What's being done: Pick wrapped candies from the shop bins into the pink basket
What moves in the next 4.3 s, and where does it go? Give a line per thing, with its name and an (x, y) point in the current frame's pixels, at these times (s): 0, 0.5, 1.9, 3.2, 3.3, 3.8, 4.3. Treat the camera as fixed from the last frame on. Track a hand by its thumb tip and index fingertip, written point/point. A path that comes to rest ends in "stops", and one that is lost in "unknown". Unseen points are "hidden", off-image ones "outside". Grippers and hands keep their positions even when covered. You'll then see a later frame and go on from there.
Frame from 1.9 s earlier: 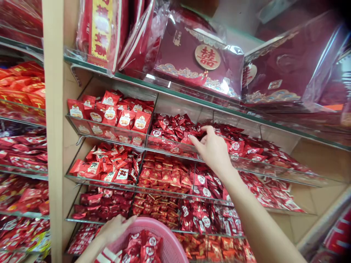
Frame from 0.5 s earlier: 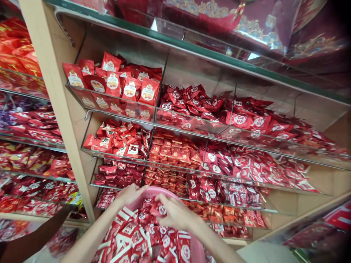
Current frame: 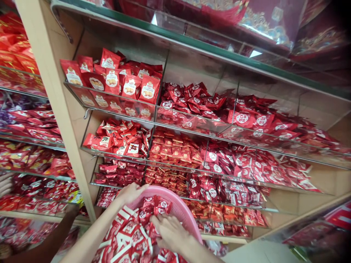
pink plastic basket: (149, 228) (149, 222) (155, 204) (145, 235) (146, 235) (153, 222) (155, 206)
red candy packet with round white label: hidden hidden (202, 89) (155, 226) (154, 226) (153, 227) hidden
right hand: (159, 240)/(154, 224) (156, 239)/(155, 220) (205, 87)/(202, 90) (155, 214)/(155, 218) (155, 216)/(154, 219) (173, 189)/(171, 193) (211, 104)/(211, 103)

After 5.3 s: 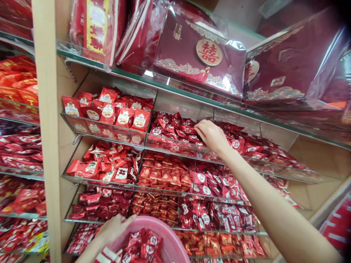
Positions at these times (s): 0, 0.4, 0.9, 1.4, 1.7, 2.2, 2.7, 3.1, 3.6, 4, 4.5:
pink plastic basket: (144, 243) (143, 249) outside outside (136, 253) (144, 246) (144, 246) (144, 246) (141, 253) outside outside
red candy packet with round white label: (190, 131) (190, 126) (149, 224) (134, 259) stops
red candy packet with round white label: hidden hidden hidden hidden hidden hidden hidden (197, 134) (201, 131) (157, 233) (149, 249)
right hand: (196, 129)/(194, 130) (202, 124)/(198, 127) (161, 218)/(158, 224) (149, 252)/(147, 261) (152, 236)/(155, 242) (190, 133)/(196, 131) (188, 142)/(195, 131) (192, 137)/(198, 138) (204, 135)/(205, 131) (160, 241)/(158, 223) outside/(150, 237)

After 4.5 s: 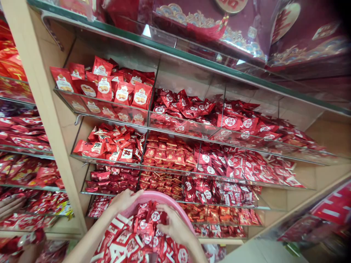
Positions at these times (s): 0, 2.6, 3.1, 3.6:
pink plastic basket: (145, 231) hidden (157, 206) (157, 212)
red candy packet with round white label: (156, 216) (165, 209) stops
right hand: (160, 227)/(157, 207) (203, 119)/(202, 109) (207, 123)/(199, 117) (205, 121)/(201, 117)

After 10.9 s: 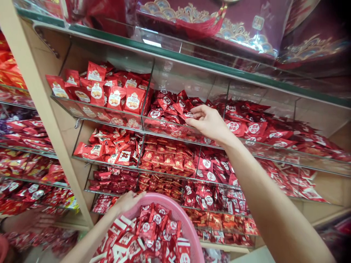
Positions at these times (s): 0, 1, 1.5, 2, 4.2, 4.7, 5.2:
pink plastic basket: (148, 234) (148, 228) (147, 225) (153, 217) (144, 218) (152, 211) (153, 211)
red candy packet with round white label: (186, 115) (171, 207) hidden hidden hidden hidden hidden
right hand: (187, 120)/(190, 113) (173, 213)/(171, 201) (172, 215)/(167, 206) (196, 120)/(192, 114) (149, 200)/(150, 200) (202, 117)/(200, 119) (172, 122)/(177, 115)

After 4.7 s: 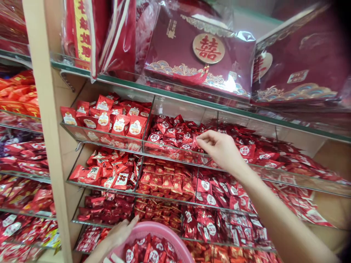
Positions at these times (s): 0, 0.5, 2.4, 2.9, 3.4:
pink plastic basket: (149, 246) (150, 246) outside (148, 252) (149, 247)
right hand: (198, 142)/(197, 143) (171, 145)/(176, 138) (157, 226)/(154, 224) (191, 159)/(187, 157) (190, 139)/(197, 132)

